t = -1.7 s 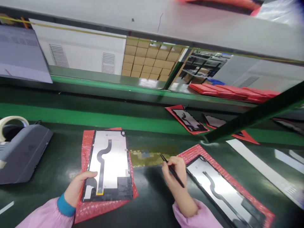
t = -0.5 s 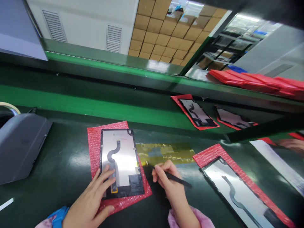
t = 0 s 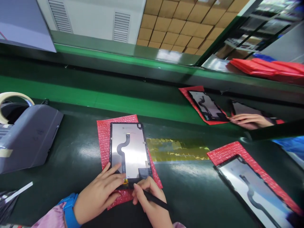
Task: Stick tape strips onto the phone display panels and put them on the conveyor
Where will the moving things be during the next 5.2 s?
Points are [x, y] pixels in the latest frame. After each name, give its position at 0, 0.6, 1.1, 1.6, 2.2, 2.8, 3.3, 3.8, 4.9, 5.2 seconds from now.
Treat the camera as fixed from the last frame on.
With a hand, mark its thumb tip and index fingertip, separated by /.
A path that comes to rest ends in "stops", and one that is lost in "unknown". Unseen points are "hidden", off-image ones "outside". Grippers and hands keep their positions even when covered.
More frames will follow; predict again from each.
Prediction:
display panel on red bubble wrap: [130, 153] [130, 153] [130, 153] [130, 153] [130, 153] [130, 153] [130, 153] [130, 154] [97, 76] [97, 76]
display panel on red bubble wrap: [208, 106] [208, 106] [208, 106] [208, 106] [208, 106] [208, 106] [208, 106] [208, 106] [182, 99] [170, 110]
black tweezers: [153, 198] [151, 199] [163, 198] [161, 200] [150, 159] [135, 150] [129, 140] [177, 160] [211, 94] hidden
white tape strip: hidden hidden outside outside [118, 185] [121, 167] [122, 163] hidden hidden hidden
left hand: [115, 190]/[128, 181] [116, 190]/[128, 182] [117, 193]/[127, 180] outside/[4, 195] [122, 199]/[132, 193] [119, 188]/[130, 177] [113, 171]/[119, 161] [126, 191]/[141, 174] [194, 132]/[183, 103] unknown
right hand: [134, 186]/[140, 197] [132, 183]/[137, 195] [146, 182]/[149, 192] [150, 181]/[144, 181] [124, 166]/[141, 159] [118, 151]/[133, 146] [116, 140]/[127, 137] [168, 152]/[173, 150] [203, 94]/[213, 88] outside

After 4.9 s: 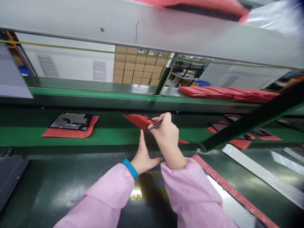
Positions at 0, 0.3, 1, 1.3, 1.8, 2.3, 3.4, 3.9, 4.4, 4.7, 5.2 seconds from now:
display panel on red bubble wrap: [148, 125] [134, 146] [102, 193] stops
black tweezers: [156, 125] [199, 200] [173, 195] [174, 196] outside outside outside outside outside [128, 196] [101, 188]
white tape strip: outside outside outside outside outside outside outside outside outside [103, 201] [85, 198]
right hand: [151, 125]/[156, 121] [155, 169]/[187, 175] [159, 183]/[163, 189] [159, 183]/[164, 192] outside [105, 227]/outside outside outside outside [100, 202]/[125, 192] [80, 200]/[99, 189]

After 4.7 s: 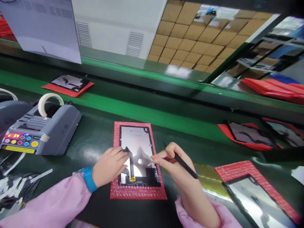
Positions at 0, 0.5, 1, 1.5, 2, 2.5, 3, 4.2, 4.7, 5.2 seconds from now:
display panel on red bubble wrap: [138, 156] [138, 156] [138, 156] [138, 156] [137, 155] [141, 141] [127, 91] [110, 89] stops
display panel on red bubble wrap: [250, 135] [250, 135] [250, 135] [250, 135] [250, 135] [250, 135] [226, 118] [141, 147] [131, 160] [131, 160]
black tweezers: [182, 163] [142, 150] [139, 151] [142, 133] [172, 156] [188, 177] [229, 141] [208, 174] [207, 173] [175, 205]
white tape strip: [153, 158] [128, 153] [127, 152] [127, 153] hidden hidden hidden hidden hidden hidden
white tape strip: [15, 163] [15, 163] [15, 163] [15, 163] [15, 163] hidden hidden hidden hidden [75, 172]
left hand: [127, 167]/[130, 159] [117, 153]/[127, 150] [113, 153]/[125, 154] [112, 154]/[127, 157] [115, 155]/[127, 155] [135, 168]/[144, 152] [148, 104]/[146, 94] [131, 147]/[118, 133] unknown
right hand: [153, 158]/[173, 159] [125, 153]/[138, 151] [125, 148]/[137, 151] [123, 143]/[136, 134] [157, 152]/[169, 153] [179, 171]/[182, 170] [234, 140]/[225, 137] [196, 162]/[198, 168] [194, 159]/[198, 169] [160, 186]/[165, 198]

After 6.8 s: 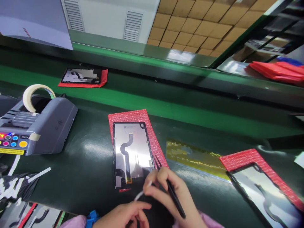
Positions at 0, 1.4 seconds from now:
display panel on red bubble wrap: [133, 154] [133, 89]
black tweezers: [172, 192] [203, 167]
right hand: [142, 187]/[161, 190] [198, 165]/[198, 165]

